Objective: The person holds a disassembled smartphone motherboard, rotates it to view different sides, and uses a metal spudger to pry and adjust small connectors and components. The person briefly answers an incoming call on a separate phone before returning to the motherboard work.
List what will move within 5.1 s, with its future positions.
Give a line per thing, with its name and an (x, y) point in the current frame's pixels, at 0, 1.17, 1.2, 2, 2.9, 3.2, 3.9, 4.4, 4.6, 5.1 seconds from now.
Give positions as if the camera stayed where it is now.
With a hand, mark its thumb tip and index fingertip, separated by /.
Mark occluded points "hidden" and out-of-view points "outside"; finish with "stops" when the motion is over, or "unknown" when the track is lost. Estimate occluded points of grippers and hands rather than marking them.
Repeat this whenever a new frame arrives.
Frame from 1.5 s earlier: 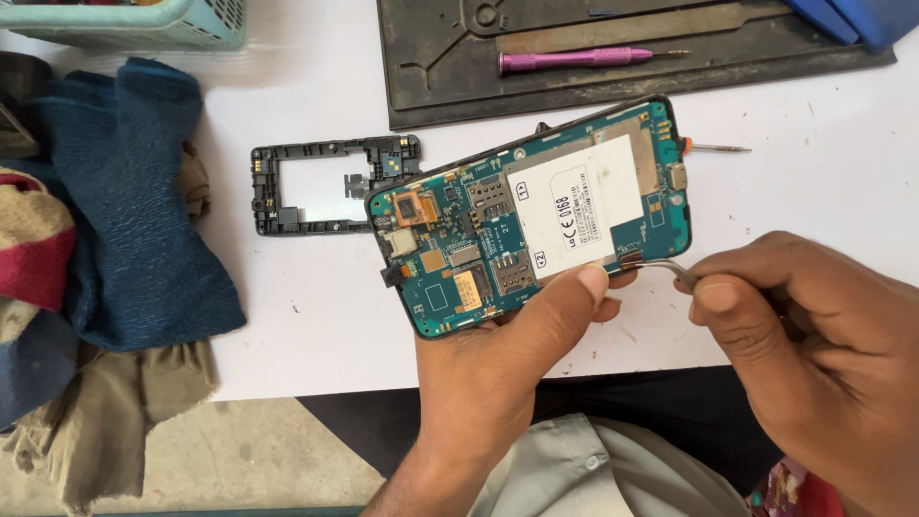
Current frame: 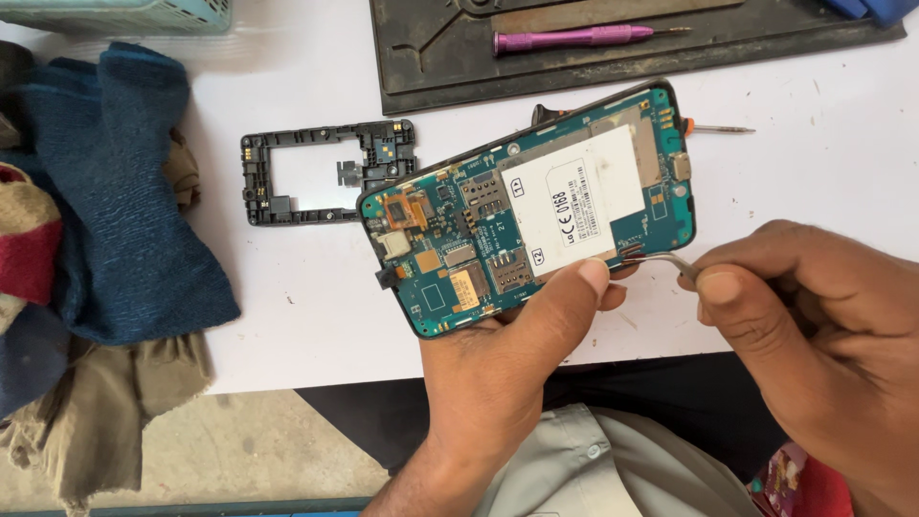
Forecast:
disassembled smartphone with green motherboard: (528, 210) (518, 217) (518, 217) (514, 212) (506, 219) (502, 221) (499, 227) (496, 231) (496, 230) (510, 226)
curved metal tweezers: (685, 269) (678, 269) (678, 269) (663, 274) (653, 279) (656, 284) (655, 286) (652, 285) (652, 285) (741, 247)
left hand: (584, 272)/(579, 226) (584, 283)/(582, 250) (583, 283)/(582, 250) (604, 287)/(585, 272) (596, 291)/(580, 274) (592, 292)/(575, 282) (591, 298)/(574, 284) (590, 300)/(574, 278) (591, 298)/(573, 278) (598, 299)/(582, 281)
right hand: (712, 275)/(699, 288) (703, 276)/(696, 284) (702, 277)/(695, 283) (689, 280)/(684, 295) (685, 290)/(673, 295) (687, 301)/(674, 300) (693, 302)/(682, 304) (690, 303)/(680, 304) (689, 304)/(680, 306) (715, 280)/(709, 246)

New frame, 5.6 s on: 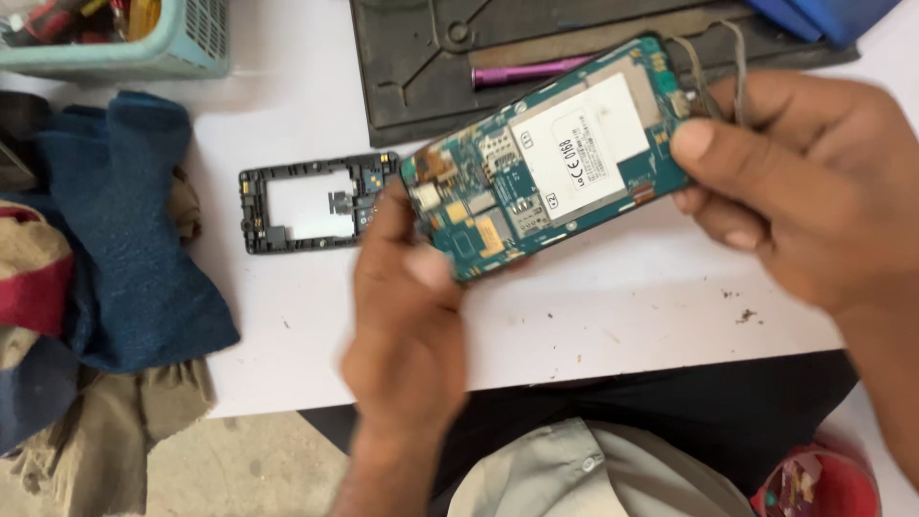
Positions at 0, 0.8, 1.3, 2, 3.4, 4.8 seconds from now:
disassembled smartphone with green motherboard: (546, 158) (545, 122) (509, 77) (505, 88) (504, 98) (501, 102)
curved metal tweezers: (718, 89) (631, 38) (613, 31) (570, 59) (581, 73) (582, 84)
left hand: (456, 236)/(460, 162) (505, 78)/(496, 45) (489, 57)/(488, 1) (487, 71)/(495, 15) stops
right hand: (702, 138)/(670, 144) (609, 85)/(606, 71) (600, 52)/(612, 25) (580, 77)/(584, 49) (575, 90)/(576, 58) (575, 99)/(580, 68)

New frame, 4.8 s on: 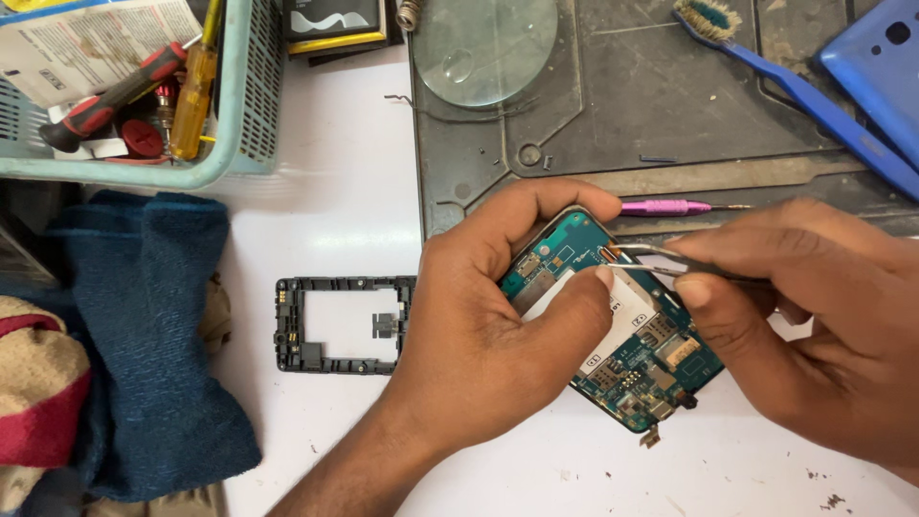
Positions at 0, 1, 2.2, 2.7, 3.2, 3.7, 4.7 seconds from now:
disassembled smartphone with green motherboard: (610, 317) (607, 321) (617, 323) (613, 326) (613, 326) (646, 319) (654, 351)
curved metal tweezers: (689, 266) (680, 271) (710, 278) (704, 281) (704, 283) (727, 253) (785, 206)
left hand: (600, 280)/(609, 212) (596, 285)/(609, 219) (597, 268)/(609, 225) (589, 265)/(603, 229) (598, 274)/(605, 233) (561, 234)/(621, 212) (614, 339)/(642, 287)
right hand: (681, 286)/(685, 242) (679, 292)/(677, 257) (690, 316)/(679, 299) (681, 318)/(675, 298) (687, 322)/(677, 300) (716, 293)/(697, 272) (755, 249)/(709, 242)

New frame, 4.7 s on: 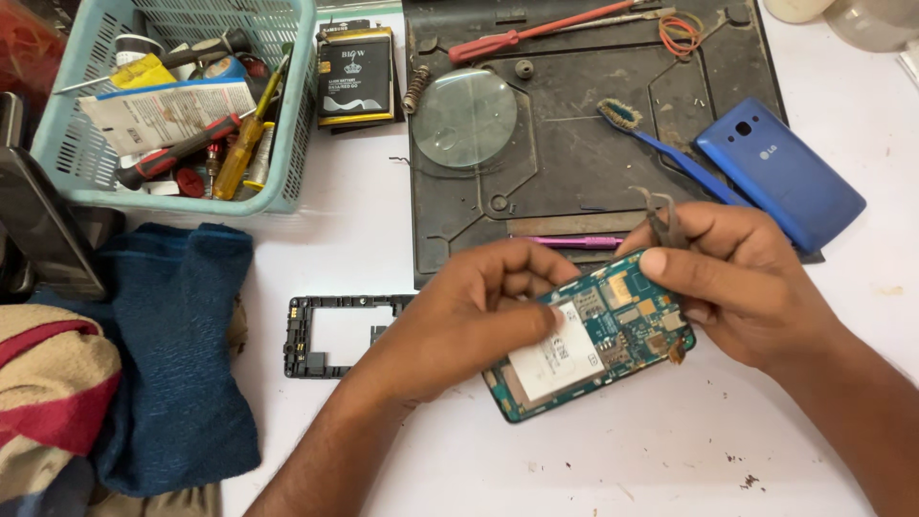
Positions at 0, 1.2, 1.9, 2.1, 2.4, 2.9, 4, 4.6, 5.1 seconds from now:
disassembled smartphone with green motherboard: (589, 337) (560, 306) (565, 312) (562, 313) (561, 324) (566, 337) (562, 340) (565, 333) (567, 319)
curved metal tweezers: (663, 223) (624, 217) hidden hidden hidden (575, 234) (575, 234) (575, 234) hidden
left hand: (555, 320)/(576, 285) (554, 292)/(568, 246) (559, 300)/(572, 244) (557, 302)/(569, 247) (550, 306)/(554, 236) (542, 310)/(544, 227) (537, 316)/(538, 237) (544, 313)/(544, 222) (545, 318)/(560, 255)
right hand: (655, 259)/(627, 258) (665, 227)/(631, 208) (629, 269)/(613, 230) (626, 270)/(610, 232) (619, 276)/(593, 241) (622, 285)/(587, 275) (610, 293)/(577, 275) (618, 286)/(584, 254) (634, 275)/(596, 250)

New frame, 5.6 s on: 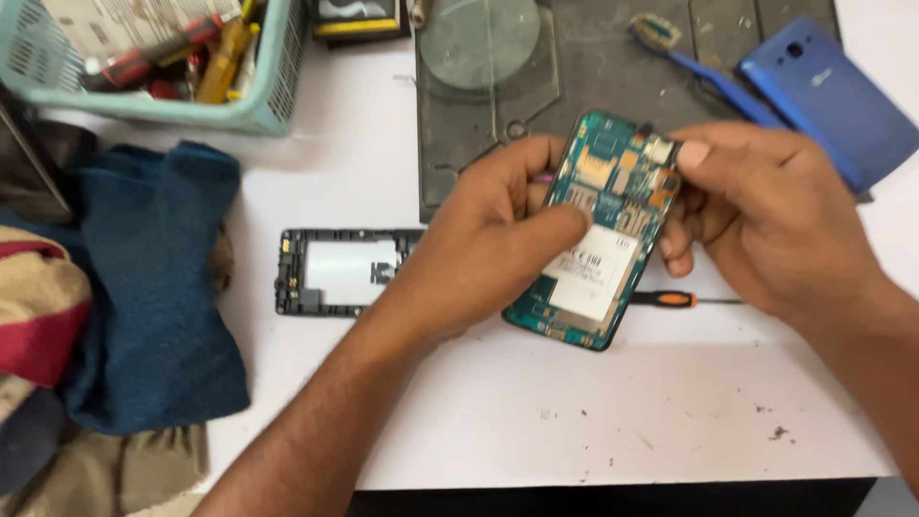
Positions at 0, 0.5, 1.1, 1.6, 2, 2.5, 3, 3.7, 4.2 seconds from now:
disassembled smartphone with green motherboard: (595, 230) (569, 228) (570, 226) (556, 221) (550, 218) (554, 233) (578, 301) (609, 459) (569, 463)
left hand: (581, 219)/(600, 181) (555, 210)/(581, 160) (554, 202)/(575, 164) (537, 199)/(558, 148) (532, 200)/(552, 162) (541, 214)/(559, 173) (560, 286)/(577, 219) (596, 451)/(608, 380) (553, 461)/(567, 385)
right hand: (695, 151)/(642, 167) (673, 154)/(623, 171) (663, 152)/(619, 156) (647, 131)/(601, 137) (647, 136)/(619, 190) (647, 158)/(600, 161) (791, 266)/(701, 194) outside outside

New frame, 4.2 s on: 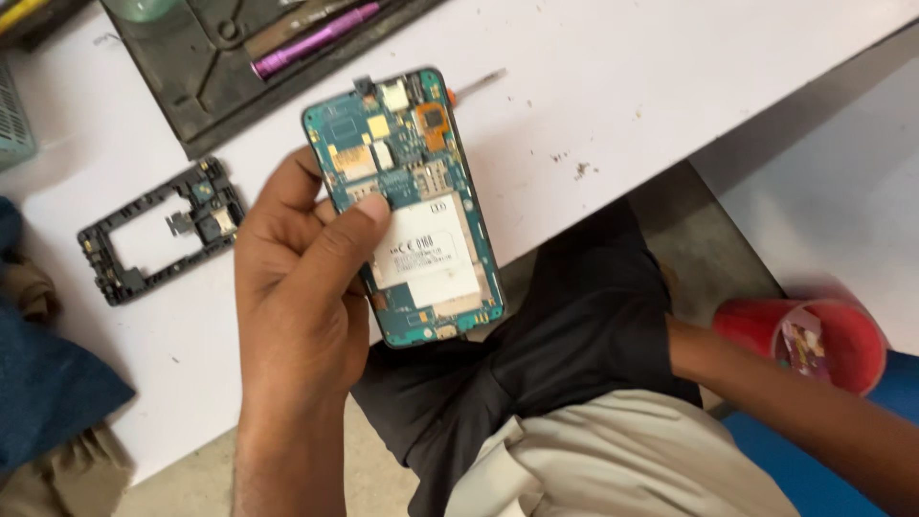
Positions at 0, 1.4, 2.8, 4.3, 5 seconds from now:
disassembled smartphone with green motherboard: (405, 207) (289, 75) (181, 33) (213, 45) (131, 18)
black smartphone with lit screen: hidden outside outside (315, 4) outside
left hand: (373, 200)/(374, 147) (237, 29)/outside outside outside outside/(89, 22)
right hand: (595, 352)/(578, 323) outside outside outside/(352, 5) outside

